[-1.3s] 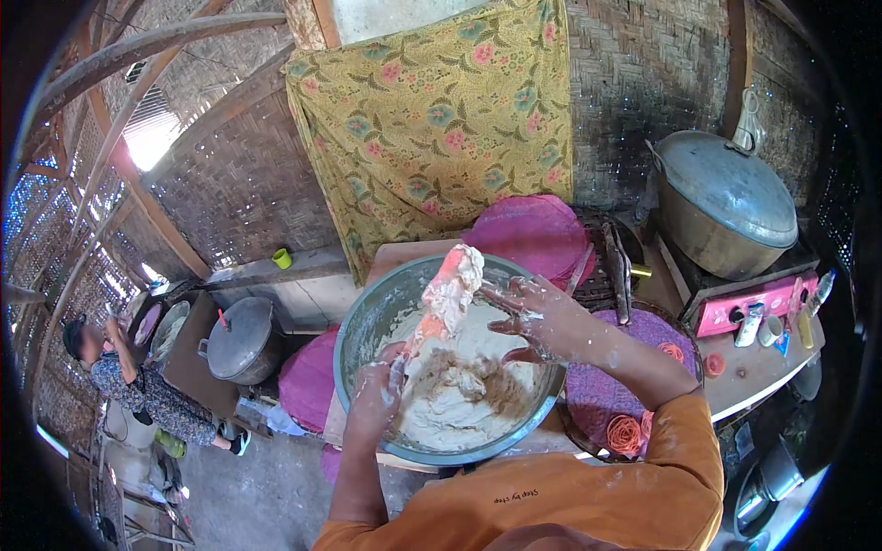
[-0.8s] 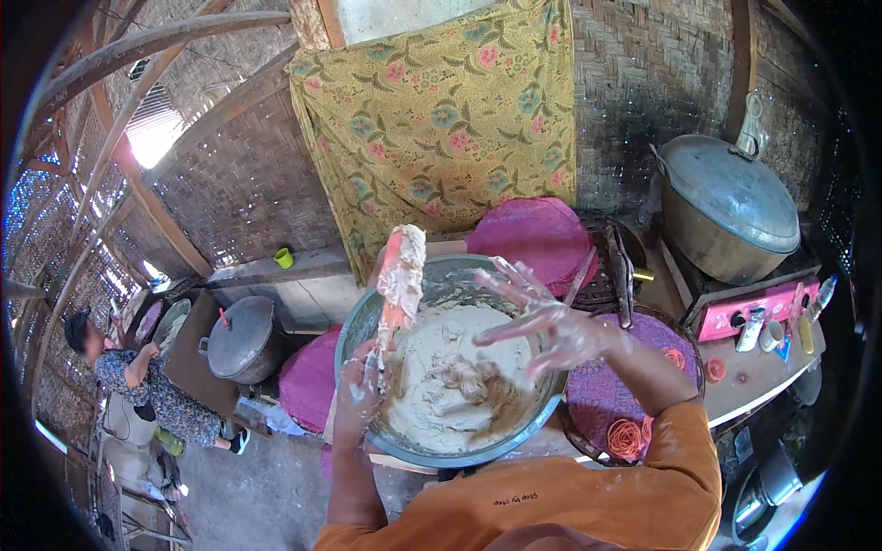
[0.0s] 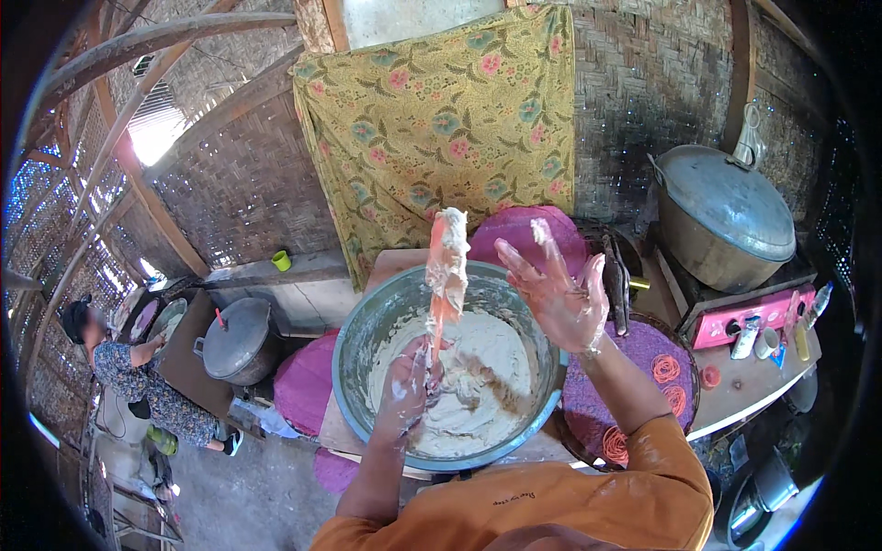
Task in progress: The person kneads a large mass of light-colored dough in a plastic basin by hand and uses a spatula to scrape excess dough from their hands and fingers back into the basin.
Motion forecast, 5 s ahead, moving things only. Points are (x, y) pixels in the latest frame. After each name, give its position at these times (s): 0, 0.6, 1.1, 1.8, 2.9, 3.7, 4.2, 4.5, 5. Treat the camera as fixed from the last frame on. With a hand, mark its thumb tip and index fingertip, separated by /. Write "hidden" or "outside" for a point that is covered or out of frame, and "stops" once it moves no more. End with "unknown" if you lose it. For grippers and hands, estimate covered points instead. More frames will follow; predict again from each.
orange spatula: (442, 289) (496, 321) (448, 294) (453, 305) (428, 317) (420, 323) (442, 333) (445, 320) (454, 308)
left hand: (431, 353)/(445, 348) (461, 376)/(471, 370) (430, 352)/(444, 349) (432, 357)/(448, 358) (382, 355)/(388, 348) (376, 357)/(383, 358) (398, 372)/(406, 368) (408, 368)/(415, 357) (424, 363)/(435, 355)
right hand: (603, 251)/(532, 223) (609, 234)/(546, 207) (604, 248)/(522, 229) (590, 245)/(514, 240) (530, 326)/(503, 283) (527, 335)/(511, 288) (534, 285)/(481, 258) (530, 284)/(485, 246) (544, 301)/(493, 249)

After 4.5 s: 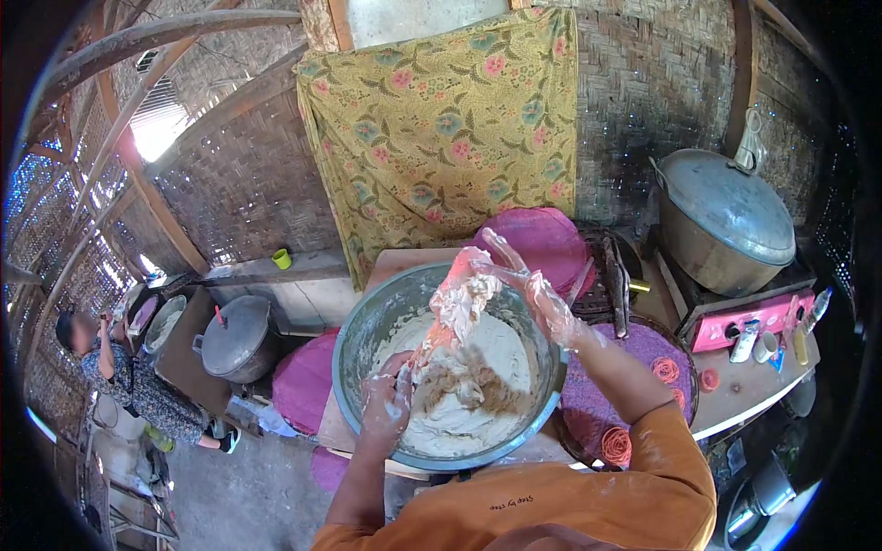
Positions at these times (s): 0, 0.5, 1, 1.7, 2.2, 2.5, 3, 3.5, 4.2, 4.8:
orange spatula: (446, 320) (456, 307) (438, 310) (368, 303) (370, 331) (433, 320) (486, 310) (439, 302) (466, 318) (489, 341)
left hand: (409, 367)/(416, 357) (425, 362)/(437, 355) (414, 375)/(436, 369) (366, 361)/(371, 354) (357, 379)/(367, 374) (410, 377)/(417, 373) (464, 368)/(473, 361) (421, 359)/(444, 363) (439, 371)/(445, 361) (441, 380)/(443, 367)
right hand: (533, 285)/(489, 246) (547, 301)/(496, 249) (525, 327)/(482, 288) (500, 342)/(469, 292) (499, 269)/(450, 284) (545, 222)/(478, 227) (559, 244)/(500, 236) (541, 277)/(481, 272) (511, 391)/(482, 320) (496, 351)/(463, 313)

